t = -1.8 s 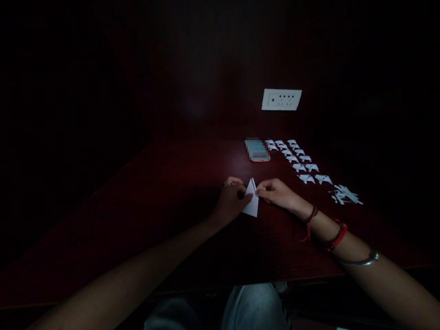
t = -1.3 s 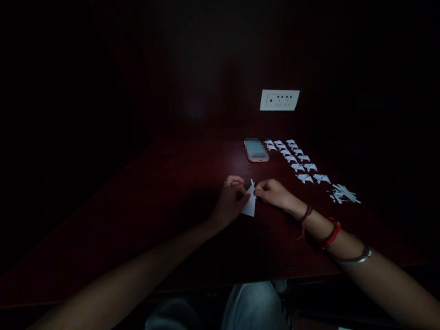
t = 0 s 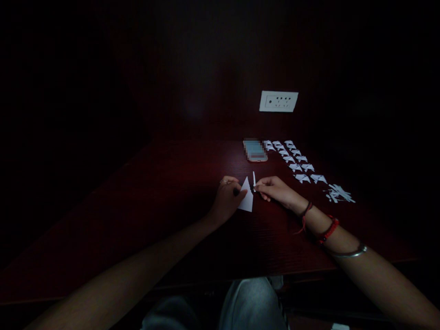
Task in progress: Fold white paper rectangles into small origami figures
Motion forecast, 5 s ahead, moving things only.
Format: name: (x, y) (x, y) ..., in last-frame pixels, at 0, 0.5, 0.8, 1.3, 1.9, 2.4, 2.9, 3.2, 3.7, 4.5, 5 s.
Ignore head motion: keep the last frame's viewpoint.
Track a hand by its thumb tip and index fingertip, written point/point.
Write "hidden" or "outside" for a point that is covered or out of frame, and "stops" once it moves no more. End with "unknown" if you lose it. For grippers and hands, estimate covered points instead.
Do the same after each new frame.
white folded paper: (246, 197) (248, 198) (249, 198) (249, 200) (248, 198) (254, 186) (253, 189) (253, 189) (252, 194) stops
thin white paper strip: (254, 180) (311, 186) (343, 190) hidden hidden hidden hidden hidden hidden hidden hidden
left hand: (246, 190)/(242, 195) (265, 183)/(264, 169) (317, 194)/(318, 187) (259, 183)/(256, 178) (248, 204)/(242, 198) (243, 188)/(248, 187) (245, 194)/(249, 193) (248, 198)/(249, 194) (245, 211)/(251, 198) (242, 206)/(252, 195) (242, 207)/(252, 194)
right hand: (256, 189)/(256, 193) (313, 186)/(315, 188) (350, 198)/(354, 203) (325, 189)/(324, 192) (253, 190)/(252, 189) (260, 179)/(255, 180) (261, 186)/(258, 175) (259, 185)/(256, 181) (260, 191)/(256, 187) (261, 200)/(250, 200) (261, 201)/(250, 199)

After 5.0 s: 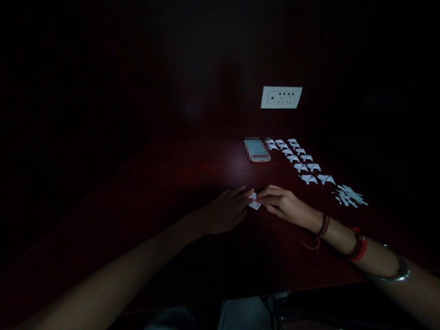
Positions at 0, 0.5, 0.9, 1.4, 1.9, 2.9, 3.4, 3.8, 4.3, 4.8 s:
white folded paper: (254, 201) (254, 202) (253, 201) (252, 202) (253, 206) (254, 206) (257, 208) (257, 207) (257, 207) (253, 215)
left hand: (246, 213)/(256, 199) (246, 213)/(258, 197) (247, 213)/(256, 198) (244, 218)/(255, 204) (242, 215)/(258, 203) (240, 218)/(254, 207) (241, 220)/(258, 209) (243, 219)/(257, 209) (242, 219)/(256, 209) (250, 211)/(253, 202)
right hand: (266, 207)/(254, 205) (265, 207)/(257, 208) (264, 209)/(255, 209) (263, 209)/(256, 209) (270, 211)/(257, 212) (273, 211)/(259, 217) (267, 200)/(254, 201) (266, 202)/(254, 202) (281, 204)/(270, 206) (266, 221)/(254, 207)

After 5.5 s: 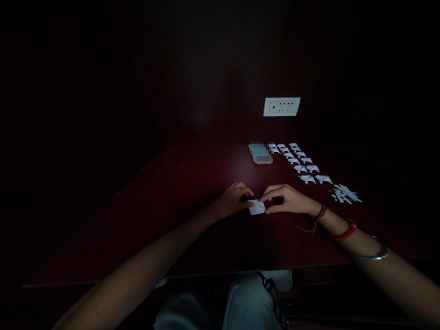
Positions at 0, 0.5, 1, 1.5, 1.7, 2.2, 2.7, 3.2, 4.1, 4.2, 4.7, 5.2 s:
white folded paper: (257, 207) (257, 205) (258, 205) (256, 201) (255, 195) (259, 190) (260, 192) (258, 193) stops
left hand: (254, 206)/(254, 198) (256, 206)/(256, 197) (256, 206)/(256, 197) (255, 195)/(253, 197) (254, 189)/(252, 195) (251, 196)/(253, 191) (252, 197)/(257, 195) (253, 198)/(257, 197) (251, 198)/(253, 182) (251, 198)/(252, 179) (253, 192)/(255, 189) (253, 190)/(253, 187)
right hand: (269, 214)/(259, 203) (266, 203)/(263, 200) (267, 193)/(266, 198) (267, 189)/(264, 187) (264, 194)/(260, 190) (270, 184)/(266, 185) (267, 185)/(264, 178) (264, 192)/(259, 178) (263, 187)/(258, 183) (264, 188)/(259, 183) (265, 192)/(261, 188) (262, 191)/(259, 189)

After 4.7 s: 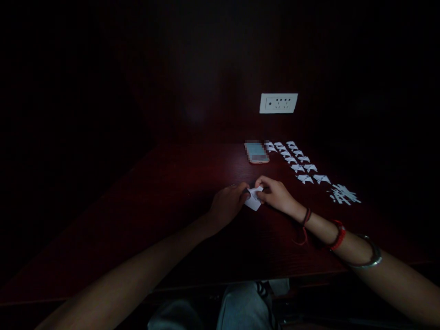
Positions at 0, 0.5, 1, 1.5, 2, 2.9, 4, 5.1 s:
left hand: (247, 195)/(249, 191) (248, 192)/(248, 189) (248, 203)/(249, 199) (250, 201)/(247, 204) (247, 193)/(248, 193) stops

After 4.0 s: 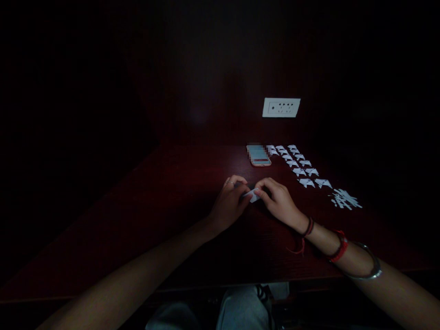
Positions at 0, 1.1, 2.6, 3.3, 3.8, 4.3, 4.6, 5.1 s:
white folded paper: (252, 195) (252, 195) (251, 204) (256, 206) (257, 205) (253, 206) stops
left hand: (251, 194)/(252, 196) (249, 192)/(249, 196) (243, 205)/(254, 204) (235, 209)/(255, 204) (236, 210)/(258, 205) (227, 208)/(255, 205) (228, 208)/(255, 205) (233, 206)/(254, 206)
right hand: (258, 191)/(257, 193) (257, 195)/(259, 197) (261, 205)/(254, 202) (261, 198)/(261, 200) (260, 197)/(259, 197) (266, 207)/(254, 207) (266, 208)/(256, 209) (265, 200)/(256, 200)

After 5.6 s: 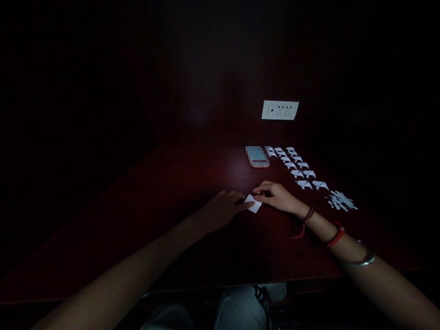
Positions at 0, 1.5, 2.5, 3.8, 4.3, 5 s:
left hand: (239, 209)/(253, 204) (235, 210)/(255, 206) (236, 208)/(257, 203) (238, 209)/(255, 205) (236, 209)/(254, 204) (241, 217)/(258, 215)
right hand: (257, 198)/(252, 194) (263, 202)/(259, 205) (266, 204)/(259, 207) (269, 208)/(259, 211) (269, 208)/(259, 209) (266, 199)/(255, 197)

